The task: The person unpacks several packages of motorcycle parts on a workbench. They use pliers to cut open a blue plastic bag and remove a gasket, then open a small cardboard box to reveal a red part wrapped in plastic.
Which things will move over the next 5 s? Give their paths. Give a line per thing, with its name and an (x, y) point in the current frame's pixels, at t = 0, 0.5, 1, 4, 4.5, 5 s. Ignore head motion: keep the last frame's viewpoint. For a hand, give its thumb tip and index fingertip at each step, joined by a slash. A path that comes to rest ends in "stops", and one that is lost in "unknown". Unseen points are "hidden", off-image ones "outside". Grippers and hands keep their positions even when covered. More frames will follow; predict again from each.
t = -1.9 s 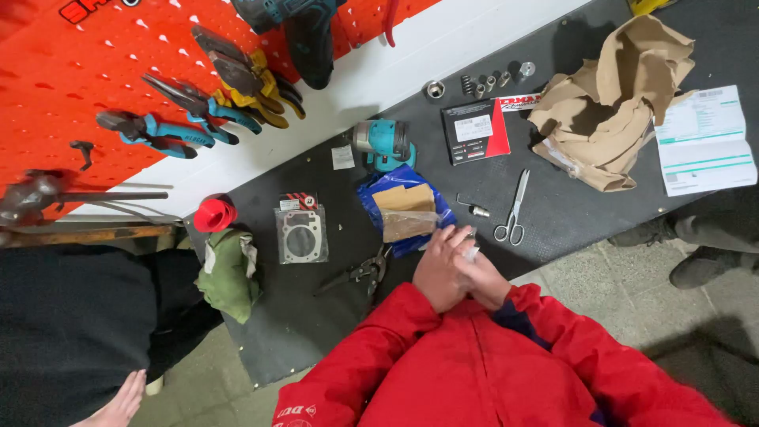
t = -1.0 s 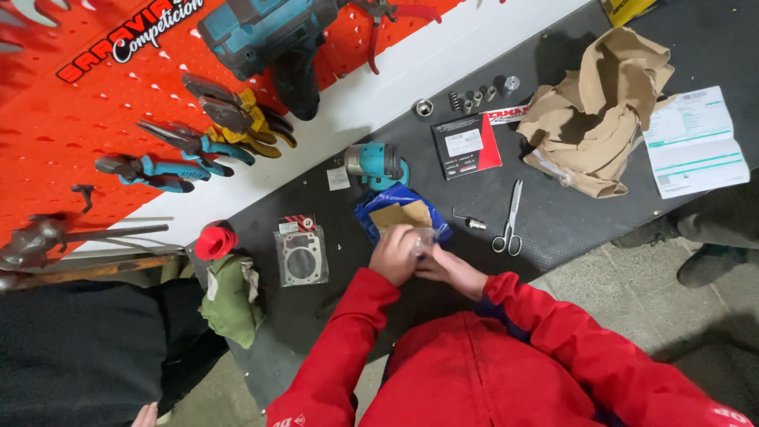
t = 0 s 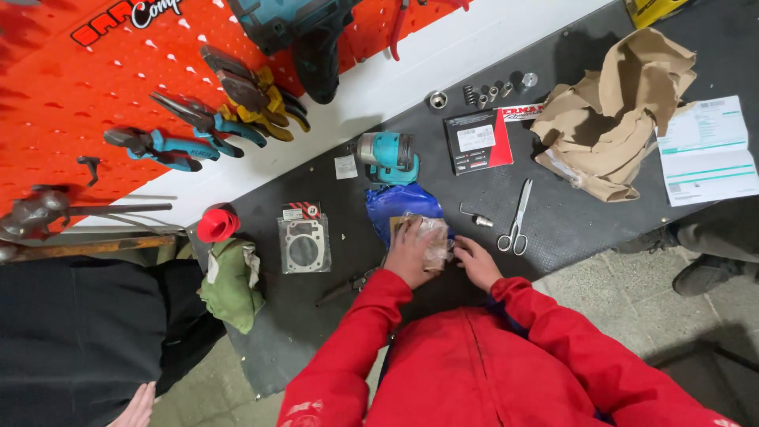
blue plastic bag: (401, 211) (408, 217) (448, 270) hidden hidden (397, 236)
metal scissors: (517, 223) (517, 223) (517, 223) outside outside hidden
left hand: (436, 264)/(433, 230) (427, 252)/(434, 235) (431, 263)/(440, 247) unknown
right hand: (456, 250)/(455, 237) (463, 247)/(461, 234) (436, 275)/(436, 239) outside outside outside

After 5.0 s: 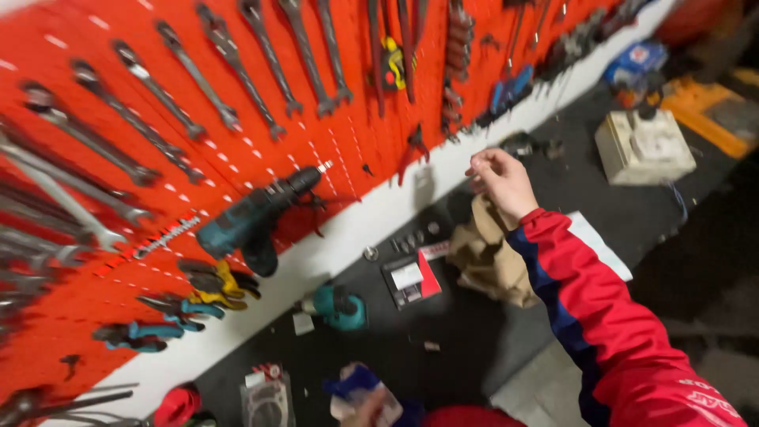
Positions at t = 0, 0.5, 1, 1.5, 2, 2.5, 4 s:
blue plastic bag: (362, 394) (393, 423) (393, 423) (405, 410) outside outside outside
torn brown cardboard wrapping: (489, 255) (505, 259) (560, 300) (487, 335) (495, 341) (544, 298) (531, 298)
chrome socket: (432, 346) (432, 346) (432, 346) (432, 346) (432, 346) (432, 346) (484, 324)
left hand: (372, 414)/(369, 412) (397, 413)/(389, 397) (398, 409)/(387, 385) (412, 399)/(402, 383) (391, 417)/(378, 404) outside/(378, 413) outside/(391, 402)
right hand: (477, 165)/(473, 165) (505, 316)/(510, 310) (565, 393)/(563, 384) (510, 372)/(530, 344) (513, 366)/(539, 349) (559, 317)/(567, 306) (491, 338)/(485, 313)

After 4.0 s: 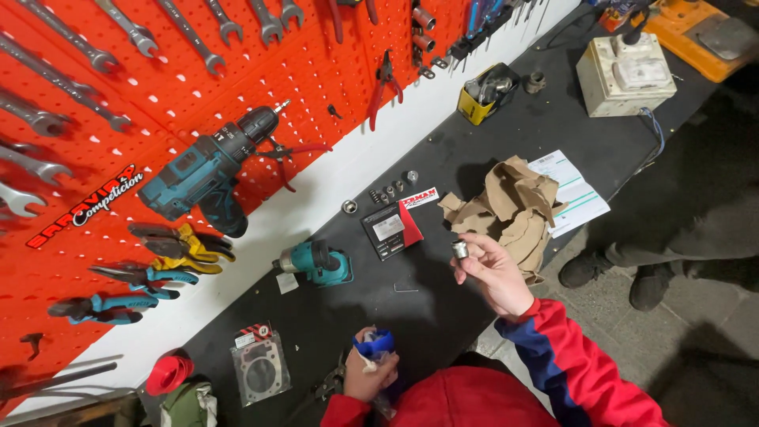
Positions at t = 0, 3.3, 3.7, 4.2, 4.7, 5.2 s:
blue plastic bag: (376, 353) (376, 333) (428, 308) (434, 332) (457, 302) (427, 340)
metal tin snips: (326, 385) (326, 385) (326, 385) (326, 385) (340, 386) (386, 322)
crumpled white paper scrap: hidden hidden (413, 323) (419, 353) (429, 313) hidden
left hand: (394, 360)/(377, 331) (392, 335)/(393, 330) (444, 308)/(422, 283) (443, 354)/(435, 339) outside/(314, 390) (394, 348)/(403, 349)
right hand: (467, 261)/(460, 239) outside (429, 351)/(419, 291) (438, 346)/(432, 323) (460, 324)/(461, 299) (443, 342)/(420, 310)

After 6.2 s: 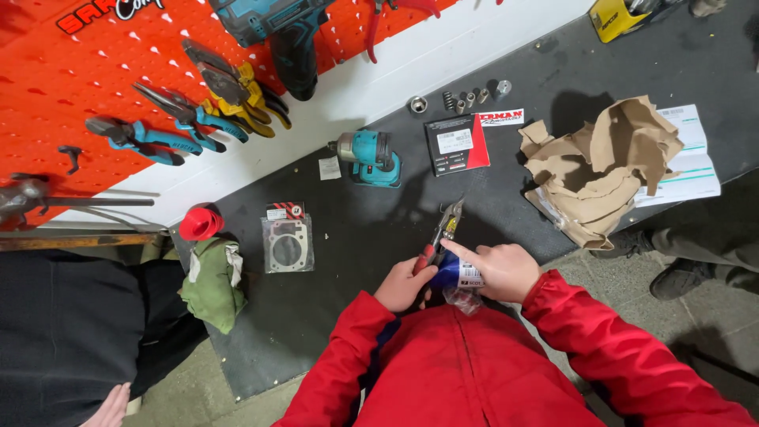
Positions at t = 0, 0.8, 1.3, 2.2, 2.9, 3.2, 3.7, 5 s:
blue plastic bag: (458, 273) (498, 249) (497, 247) (413, 263) (430, 256) stops
clear plastic wrapper: hidden hidden (491, 251) (409, 250) (384, 227) stops
metal tin snips: (439, 242) (362, 257) stops
gasket in clear packet: (287, 240) (287, 240) (287, 240) (287, 240) (302, 234) (383, 245) (458, 263) (467, 270)
crumpled white paper scrap: hidden (444, 262) (469, 256) hidden hidden hidden hidden hidden
left hand: (434, 268)/(436, 273) (430, 279)/(429, 252) (462, 254)/(461, 246) (430, 265)/(403, 237) (303, 238)/(287, 240) (365, 249)/(371, 250) (425, 236)/(427, 230) (450, 259)/(446, 258)
right hand: (480, 284)/(442, 237) (487, 270)/(492, 248) (479, 265)/(487, 244) (455, 290)/(451, 260) (478, 264)/(484, 249) (475, 245)/(469, 233) (494, 238)/(481, 239) (486, 259)/(489, 240)

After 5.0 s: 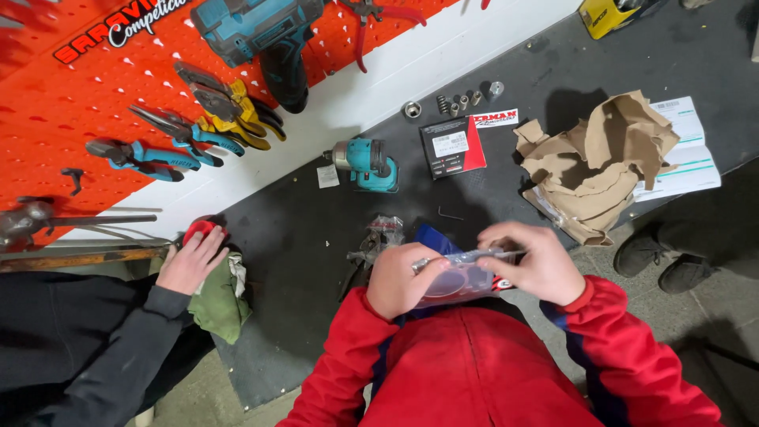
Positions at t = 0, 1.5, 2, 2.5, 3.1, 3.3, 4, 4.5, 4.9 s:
gasket in clear packet: (460, 273) hidden hidden (599, 337) (510, 270) (515, 272) (455, 213) (374, 209) (417, 228)

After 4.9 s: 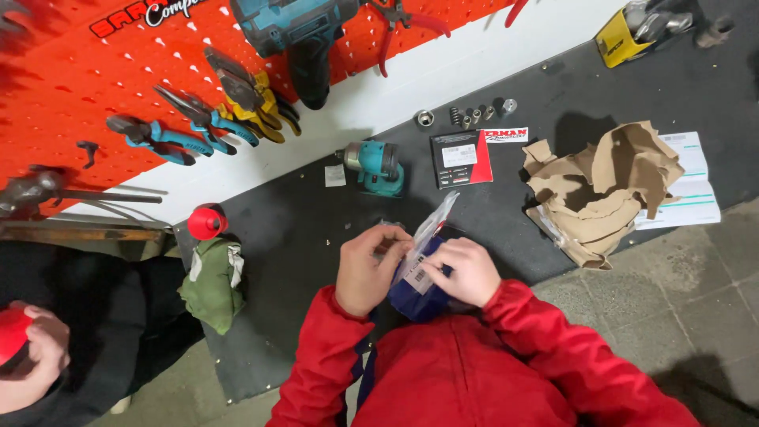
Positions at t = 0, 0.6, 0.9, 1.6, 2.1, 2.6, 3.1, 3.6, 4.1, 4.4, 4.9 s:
gasket in clear packet: (425, 241) (468, 268) (469, 268) (484, 278) (482, 285) (472, 303) (476, 289) (481, 316) (475, 313) (470, 336) (471, 318)
left hand: (405, 241)/(405, 237) (464, 276)/(461, 268) (470, 285)/(465, 274) (473, 293)/(476, 286) (481, 298)/(486, 294) (477, 304)/(478, 300) (478, 304)/(478, 300) (477, 295)/(478, 288) (485, 303)/(493, 303) (487, 306)/(489, 305) (487, 301)/(486, 298)
right hand: (424, 269)/(437, 269) (475, 276)/(480, 268) (479, 285)/(481, 280) (495, 294)/(500, 285) (495, 295)/(499, 290) (491, 307)/(490, 302) (487, 312)/(491, 303) (497, 307)/(500, 298) (505, 305)/(509, 305) (518, 338)/(516, 331) (502, 313)/(507, 301)

